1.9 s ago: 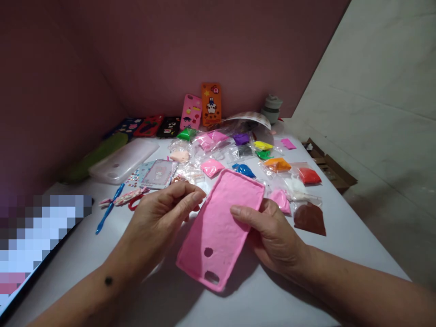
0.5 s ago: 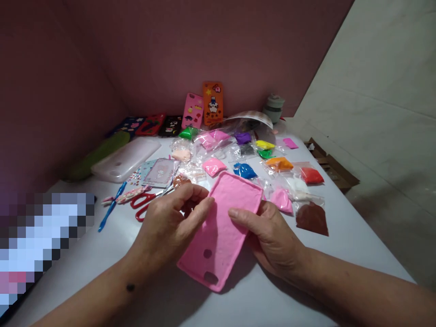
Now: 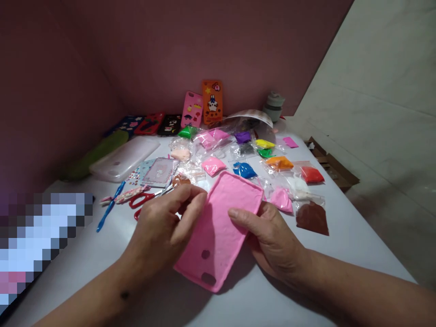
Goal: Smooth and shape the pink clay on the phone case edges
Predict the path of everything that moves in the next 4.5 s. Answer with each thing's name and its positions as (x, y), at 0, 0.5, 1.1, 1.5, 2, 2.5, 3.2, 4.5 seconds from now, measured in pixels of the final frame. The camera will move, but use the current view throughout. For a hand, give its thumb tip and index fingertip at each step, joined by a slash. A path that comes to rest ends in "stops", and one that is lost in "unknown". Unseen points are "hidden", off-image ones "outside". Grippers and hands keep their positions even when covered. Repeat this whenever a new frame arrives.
pink clay-covered phone case: (221, 230) (223, 223) (223, 226) (229, 231) (229, 227) (230, 226) (230, 215) (231, 214)
left hand: (205, 197)/(206, 204) (208, 202)/(206, 206) (196, 186)/(196, 195) (201, 195)/(197, 208) (211, 200)/(205, 220) (217, 207)/(219, 221) (216, 205)/(217, 217) (214, 215)/(216, 219)
right hand: (229, 211)/(221, 204) (233, 205)/(230, 201) (233, 207)/(237, 198) (236, 204)/(234, 198) (235, 201)/(227, 192) (235, 201)/(227, 191) (234, 208)/(224, 188) (233, 207)/(224, 188)

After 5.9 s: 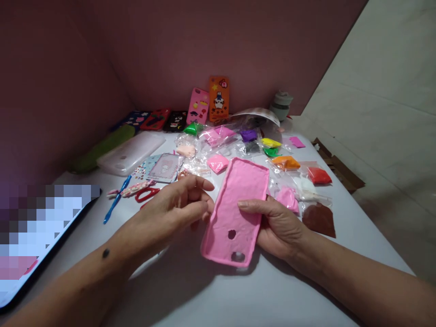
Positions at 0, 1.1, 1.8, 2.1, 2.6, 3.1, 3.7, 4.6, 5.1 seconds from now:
pink clay-covered phone case: (236, 212) (238, 209) (228, 220) (226, 224) (227, 222) (228, 223) (228, 226) (223, 220) (228, 208)
left hand: (215, 205)/(215, 195) (223, 205)/(218, 215) (211, 194)/(207, 204) (212, 196)/(208, 200) (215, 193)/(207, 210) (215, 190)/(210, 211) (219, 197)/(212, 209) (216, 192)/(207, 197) (222, 201)/(220, 198)
right hand: (238, 206)/(230, 181) (238, 201)/(232, 178) (229, 222)/(224, 215) (226, 228)/(216, 210) (232, 222)/(227, 209) (234, 217)/(228, 189) (235, 214)/(227, 196) (232, 223)/(224, 202) (236, 213)/(228, 192)

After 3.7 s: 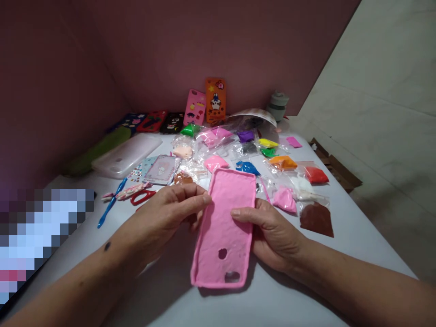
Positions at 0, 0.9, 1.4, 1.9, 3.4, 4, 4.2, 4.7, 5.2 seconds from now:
pink clay-covered phone case: (225, 228) (220, 221) (225, 210) (223, 209) (227, 207) (234, 200) (235, 199) (236, 194) (238, 190)
left hand: (215, 198)/(209, 211) (212, 193)/(203, 199) (218, 203)/(216, 200) (215, 202)/(210, 198) (221, 204)/(206, 174) (220, 217)/(215, 167) (220, 218)/(217, 167) (223, 218)/(212, 164) (218, 218)/(213, 165)
right hand: (231, 216)/(223, 198) (228, 225)/(221, 204) (232, 215)/(224, 193) (231, 222)/(220, 202) (230, 211)/(223, 200) (231, 209)/(225, 204) (229, 211)/(223, 206) (227, 216)/(220, 214) (229, 215)/(220, 211)

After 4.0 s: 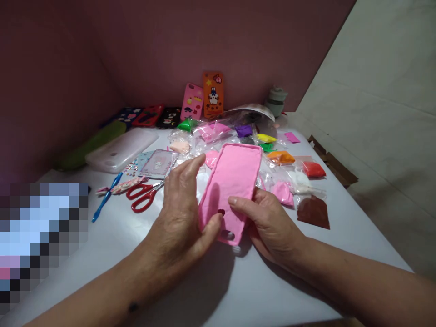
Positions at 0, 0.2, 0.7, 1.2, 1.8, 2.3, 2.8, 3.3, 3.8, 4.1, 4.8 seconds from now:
pink clay-covered phone case: (230, 192) (231, 191) (233, 185) (235, 182) (233, 182) (232, 186) (232, 188) (232, 189) (229, 193) (226, 194) (231, 183)
left hand: (216, 209)/(212, 158) (217, 210)/(213, 158) (219, 210)/(208, 155) (215, 210)/(210, 156) (217, 207)/(208, 162) (221, 203)/(208, 163) (221, 201)/(207, 164) (216, 199)/(204, 164) (230, 213)/(223, 178) (231, 214)/(225, 180) (199, 181)/(204, 177)
right hand: (227, 201)/(221, 196) (226, 203)/(220, 198) (223, 207)/(216, 205) (225, 206)/(215, 201) (227, 201)/(221, 192) (227, 202)/(221, 192) (227, 202)/(220, 196) (229, 201)/(222, 192) (227, 206)/(218, 196) (226, 208)/(218, 193) (236, 192)/(237, 182)

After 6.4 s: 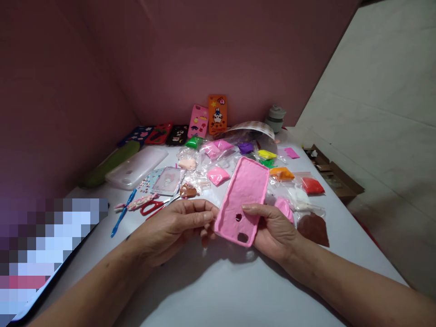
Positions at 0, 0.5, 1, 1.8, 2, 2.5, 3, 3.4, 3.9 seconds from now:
pink clay-covered phone case: (243, 201) (242, 201) (241, 202) (241, 204) (241, 203) (241, 200) (239, 199) (247, 191) (237, 232)
left hand: (217, 214)/(222, 223) (217, 218)/(220, 218) (219, 217)/(224, 210) (215, 223)/(215, 201) (216, 219)/(215, 200) (214, 207)/(215, 196) (209, 199)/(212, 189) (216, 205)/(222, 206) (205, 202)/(205, 198)
right hand: (243, 208)/(241, 197) (241, 205)/(240, 196) (240, 204)/(238, 194) (240, 200)/(239, 192) (241, 199)/(239, 192) (244, 198)/(245, 192) (244, 197)/(243, 190) (244, 195)/(244, 188) unknown

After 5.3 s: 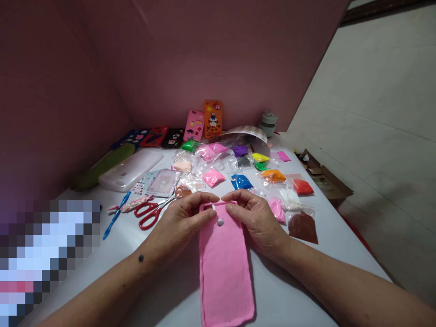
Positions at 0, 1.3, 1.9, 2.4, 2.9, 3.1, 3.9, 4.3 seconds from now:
pink clay-covered phone case: (224, 260) (221, 265) (216, 270) (216, 268) (220, 266) (221, 266) (225, 257) (226, 251)
left hand: (219, 209)/(220, 202) (220, 209)/(222, 210) (218, 211)/(220, 207) (219, 212)/(220, 211) (217, 212)/(220, 209) (218, 211)/(221, 209) (221, 211)/(222, 209) (223, 214)/(225, 214)
right hand: (225, 207)/(224, 200) (224, 209)/(226, 208) (220, 211)/(222, 208) (221, 210)/(224, 208) (223, 210)/(223, 205) (222, 210)/(223, 206) (230, 215)/(227, 203) (227, 216)/(226, 210)

